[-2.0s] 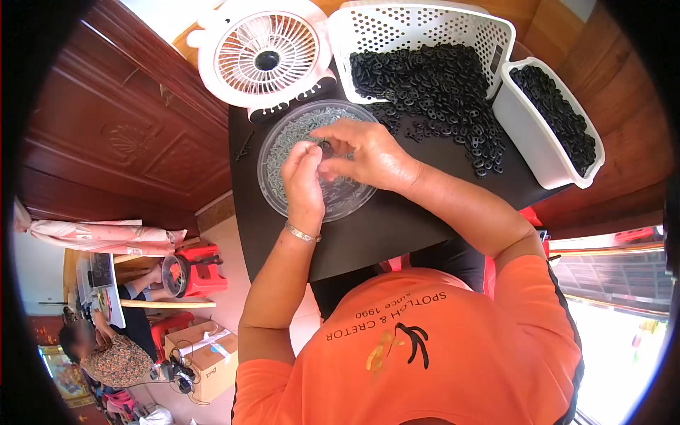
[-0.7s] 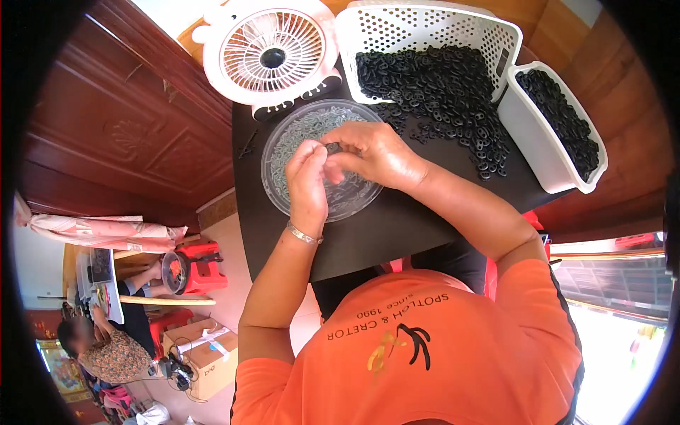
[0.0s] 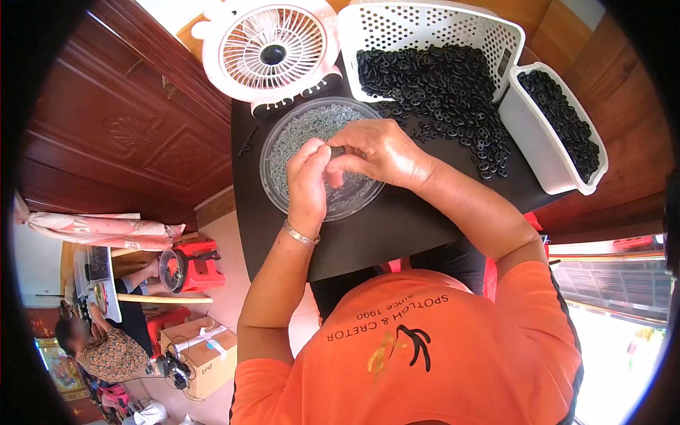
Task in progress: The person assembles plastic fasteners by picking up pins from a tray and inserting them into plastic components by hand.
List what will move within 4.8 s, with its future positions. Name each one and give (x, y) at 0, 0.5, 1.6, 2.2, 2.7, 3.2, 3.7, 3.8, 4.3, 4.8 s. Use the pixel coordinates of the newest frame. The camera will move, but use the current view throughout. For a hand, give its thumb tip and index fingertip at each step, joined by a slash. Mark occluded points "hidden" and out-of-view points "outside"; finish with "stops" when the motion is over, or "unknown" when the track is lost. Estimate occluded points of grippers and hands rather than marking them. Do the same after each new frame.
right hand: (336, 167)/(337, 150) (338, 162)/(333, 144) (340, 160)/(328, 141) (337, 161)/(326, 143) (337, 163)/(325, 140) (336, 167)/(330, 151) (337, 168)/(327, 149) (337, 168)/(328, 147) (338, 166)/(333, 153) (558, 57)/(563, 52)

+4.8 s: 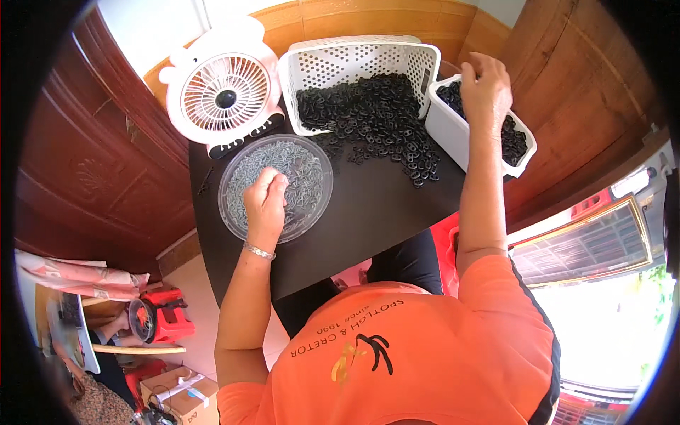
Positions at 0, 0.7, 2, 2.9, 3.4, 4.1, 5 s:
black plastic ring piece: hidden hidden (269, 175) (271, 168) (274, 172) (250, 169) (273, 173)
left hand: (282, 176)/(285, 187) (277, 175)/(278, 186) (262, 173)/(269, 177) (268, 173)/(278, 174) (267, 171)/(276, 177) (249, 170)/(256, 175) (273, 176)/(278, 181)
right hand: (468, 64)/(472, 58) (350, 155)/(353, 148) (274, 176)/(269, 171) (278, 170)/(279, 169) (281, 176)/(279, 168) (294, 190)/(292, 185) (280, 164)/(285, 173)

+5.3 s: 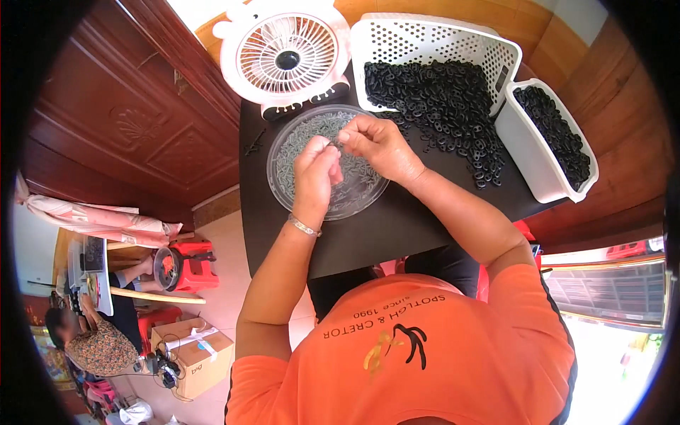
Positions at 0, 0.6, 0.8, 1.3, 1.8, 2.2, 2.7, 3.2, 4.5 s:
black plastic ring piece: hidden hidden hidden hidden hidden (363, 119) (344, 137) (342, 140) (340, 149)
right hand: (341, 136)/(345, 145) (339, 144)/(347, 153) (343, 142)/(349, 148) (380, 111)/(380, 109) (402, 120)/(399, 119) (372, 123)/(366, 116) (354, 137)/(345, 131) (351, 144)/(344, 135) (345, 163)/(339, 142)

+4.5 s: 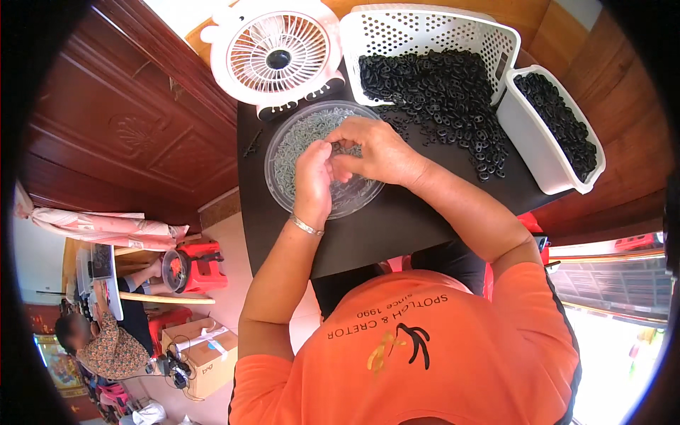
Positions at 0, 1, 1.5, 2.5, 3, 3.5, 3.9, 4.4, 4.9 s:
black plastic ring piece: hidden hidden hidden hidden hidden (337, 146) (317, 136) (308, 135) (338, 145)
left hand: (325, 144)/(341, 148) (323, 150)/(338, 159) (323, 142)/(339, 150) (327, 142)/(337, 149) (326, 143)/(337, 149) (329, 140)/(336, 147) (317, 139)/(322, 146) (308, 138)/(313, 144) (337, 150)/(341, 155)
right hand: (341, 161)/(334, 140) (337, 161)/(336, 151) (369, 117)/(374, 102) (419, 116)/(418, 114) (417, 115)/(418, 114) (340, 144)/(347, 145) (347, 148)/(347, 143) (347, 163)/(347, 158) (338, 137)/(341, 141)

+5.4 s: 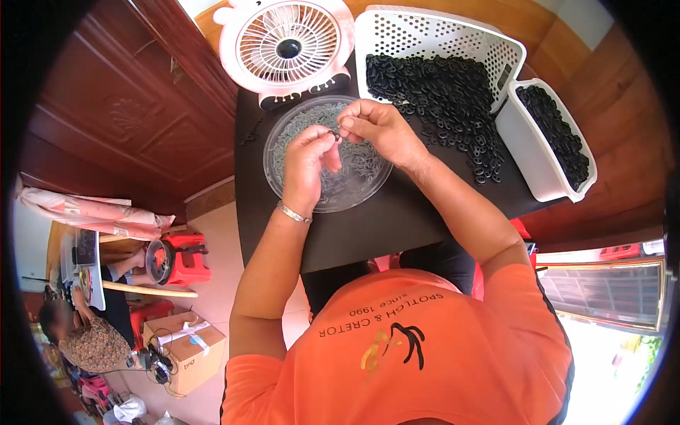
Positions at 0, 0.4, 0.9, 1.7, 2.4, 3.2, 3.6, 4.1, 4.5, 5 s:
right hand: (345, 120)/(342, 127) (341, 129)/(344, 136) (349, 131)/(351, 130) (351, 135)/(352, 131) (351, 136)/(356, 135) (349, 119)/(347, 126) (344, 135)/(347, 135) (352, 121)/(353, 123) (413, 98)/(415, 90) (407, 100)/(411, 96)

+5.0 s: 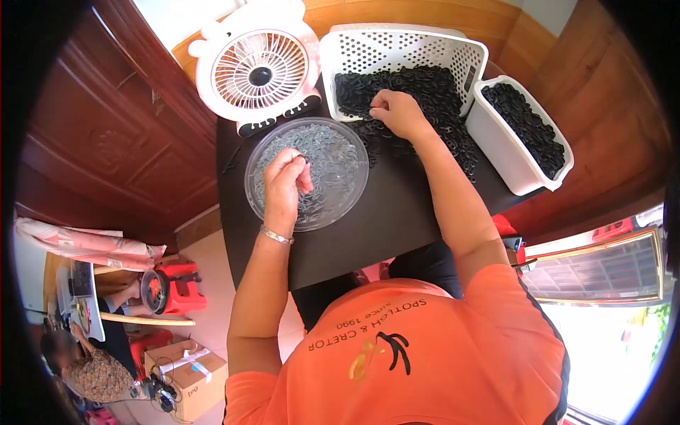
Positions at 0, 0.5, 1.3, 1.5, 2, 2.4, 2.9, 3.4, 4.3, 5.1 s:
black plastic ring piece: hidden (325, 134) (314, 144) (314, 145) (314, 147) (314, 146) (314, 146) (319, 146) (329, 176) (329, 176)
right hand: (378, 115)/(382, 110) (331, 136)/(326, 131) (323, 146)/(318, 140) (325, 147)/(318, 140) (324, 150)/(317, 142) (324, 148)/(318, 142) (325, 147)/(317, 141) (325, 147)/(318, 143) (319, 152)/(326, 156) (327, 130)/(336, 142)

